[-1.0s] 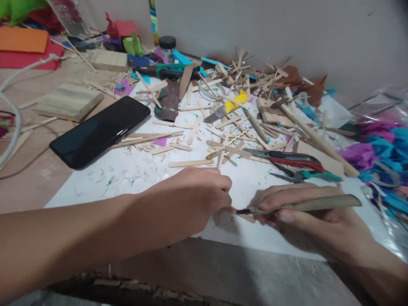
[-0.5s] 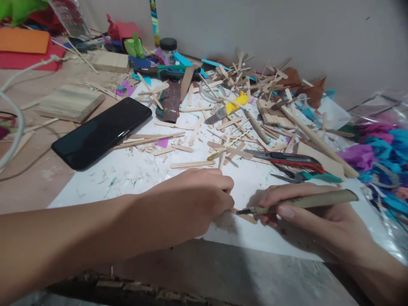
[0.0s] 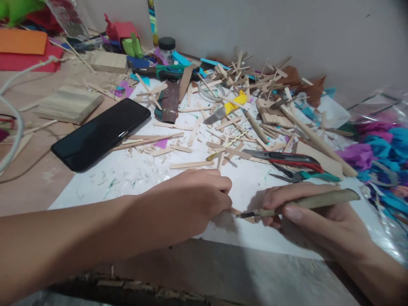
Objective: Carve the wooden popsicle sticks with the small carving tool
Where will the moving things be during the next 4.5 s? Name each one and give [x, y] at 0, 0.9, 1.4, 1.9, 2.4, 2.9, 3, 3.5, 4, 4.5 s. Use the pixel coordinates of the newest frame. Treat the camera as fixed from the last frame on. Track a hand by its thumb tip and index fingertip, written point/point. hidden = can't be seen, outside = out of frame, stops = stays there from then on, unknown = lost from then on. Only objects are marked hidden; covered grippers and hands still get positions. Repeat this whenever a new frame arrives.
wooden-handled carving tool: [298, 205] [312, 193] [309, 196] [274, 180] [273, 181] [271, 190] [269, 191] [259, 170] [263, 171] [268, 175]
wooden popsicle stick: [242, 215] [240, 211] [236, 206] [233, 207] [231, 204] [228, 203] [227, 203] [244, 212] [264, 208] [243, 217]
left hand: [218, 202]/[211, 218] [213, 201]/[214, 215] [227, 200]/[222, 206] [222, 200]/[216, 212] [208, 197]/[206, 209] [217, 198]/[211, 212] [220, 199]/[216, 210] [229, 202]/[225, 208] [236, 195]/[231, 201] [214, 198]/[217, 212]
right hand: [283, 209]/[268, 205] [286, 192]/[276, 192] [279, 196]/[270, 201] [254, 188]/[245, 196] [246, 191]/[241, 199] [238, 202]/[237, 211] [237, 202]/[235, 211] [246, 171]/[243, 187] [258, 167]/[250, 178] [251, 180]/[249, 190]

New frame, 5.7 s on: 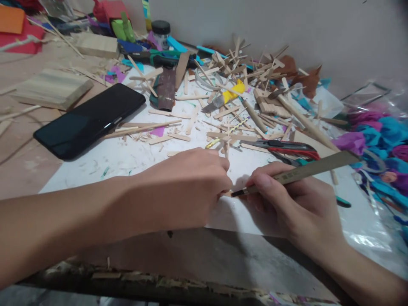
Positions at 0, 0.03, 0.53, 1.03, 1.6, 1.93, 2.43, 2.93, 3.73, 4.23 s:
wooden-handled carving tool: [293, 175] [293, 175] [289, 171] [282, 167] [269, 165] [274, 164] [277, 166] [305, 167] [288, 175] [293, 179]
right hand: [253, 172]/[248, 192] [253, 172]/[248, 192] [247, 171]/[247, 191] [234, 173]/[241, 190] [240, 165]/[245, 187] [242, 165]/[246, 185] [232, 173]/[243, 194] [257, 172]/[260, 175] [238, 185]/[240, 194] [239, 187]/[242, 192]

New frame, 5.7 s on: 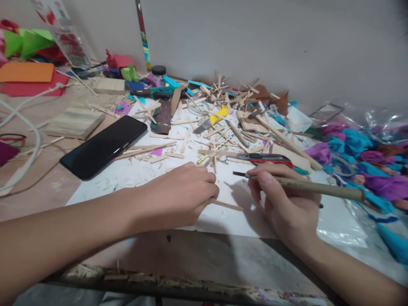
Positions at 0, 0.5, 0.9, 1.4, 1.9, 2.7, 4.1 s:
wooden-handled carving tool: [298, 184] [282, 186] [262, 185] [249, 191] [251, 182] [273, 177] [249, 205]
wooden popsicle stick: [225, 205] [226, 201] [222, 200] [217, 200] [222, 201] [264, 206] [224, 168]
left hand: [211, 199]/[207, 205] [214, 197]/[211, 202] [211, 195]/[209, 204] [213, 197]/[208, 205] [221, 199]/[216, 204] [252, 199]/[234, 212] [217, 177]/[208, 192]
right hand: [257, 172]/[249, 175] [244, 189]/[243, 194] [234, 194]/[235, 202] [224, 199]/[229, 209] [229, 196]/[228, 202] [291, 168]/[267, 168] [232, 191]/[227, 205]

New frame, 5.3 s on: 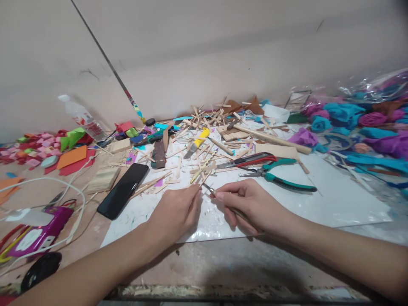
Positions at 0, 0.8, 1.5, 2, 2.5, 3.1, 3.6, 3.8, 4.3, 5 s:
wooden-handled carving tool: [231, 208] [226, 202] [233, 202] [234, 202] [226, 196] [226, 197] [227, 200] [227, 202] [227, 203] [243, 198]
left hand: [198, 195]/[198, 206] [198, 195]/[199, 206] [201, 193]/[199, 209] [204, 187]/[208, 195] [204, 189]/[204, 205] [203, 194]/[200, 207] [201, 196]/[200, 210] [201, 197]/[200, 211] [200, 198]/[198, 214] [207, 190]/[211, 200]
right hand: [212, 196]/[225, 217] [210, 198]/[226, 216] [213, 191]/[228, 213] [214, 191]/[216, 202] [212, 193]/[214, 202] [212, 191]/[216, 207] [212, 196]/[227, 214] [212, 195]/[227, 215] [211, 198]/[230, 216] [223, 184]/[219, 197]

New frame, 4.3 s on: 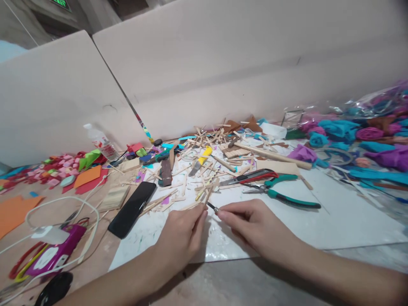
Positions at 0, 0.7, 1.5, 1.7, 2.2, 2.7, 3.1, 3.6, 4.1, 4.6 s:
wooden-handled carving tool: [229, 220] [244, 215] [234, 219] [230, 218] [233, 219] [240, 221] [240, 219] [238, 220] [233, 217] [234, 219]
left hand: [204, 215]/[203, 232] [210, 208]/[215, 218] [207, 211]/[207, 229] [206, 216]/[205, 232] [205, 215]/[204, 234] [207, 212]/[208, 229] [206, 206]/[210, 216] [207, 208]/[208, 224] [206, 212]/[203, 230] [204, 215]/[205, 230]
right hand: [214, 215]/[233, 234] [224, 202]/[222, 215] [217, 211]/[223, 230] [217, 212]/[233, 235] [218, 211]/[234, 235] [219, 207]/[234, 233] [220, 203]/[227, 226] [219, 205]/[224, 228] [216, 209]/[223, 228] [215, 212]/[227, 231]

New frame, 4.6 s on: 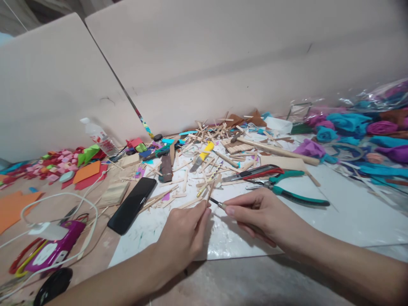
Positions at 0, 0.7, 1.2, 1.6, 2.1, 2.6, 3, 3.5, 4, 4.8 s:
wooden-handled carving tool: [239, 218] [238, 217] [245, 217] [246, 218] [241, 221] [241, 217] [239, 215] [251, 212] [266, 199] [264, 210]
left hand: [206, 213]/[207, 227] [209, 210]/[207, 227] [206, 199]/[210, 211] [209, 203]/[210, 218] [208, 210]/[209, 225] [208, 211]/[211, 225] [210, 208]/[209, 226] [213, 203]/[214, 209] [214, 205]/[213, 219] [214, 212]/[207, 239]
right hand: [219, 210]/[231, 229] [218, 212]/[223, 226] [224, 206]/[218, 212] [226, 204]/[217, 212] [223, 207]/[234, 231] [224, 208]/[225, 223] [222, 208]/[219, 215] [233, 193]/[222, 191] [234, 196]/[225, 196] [228, 208]/[224, 211]

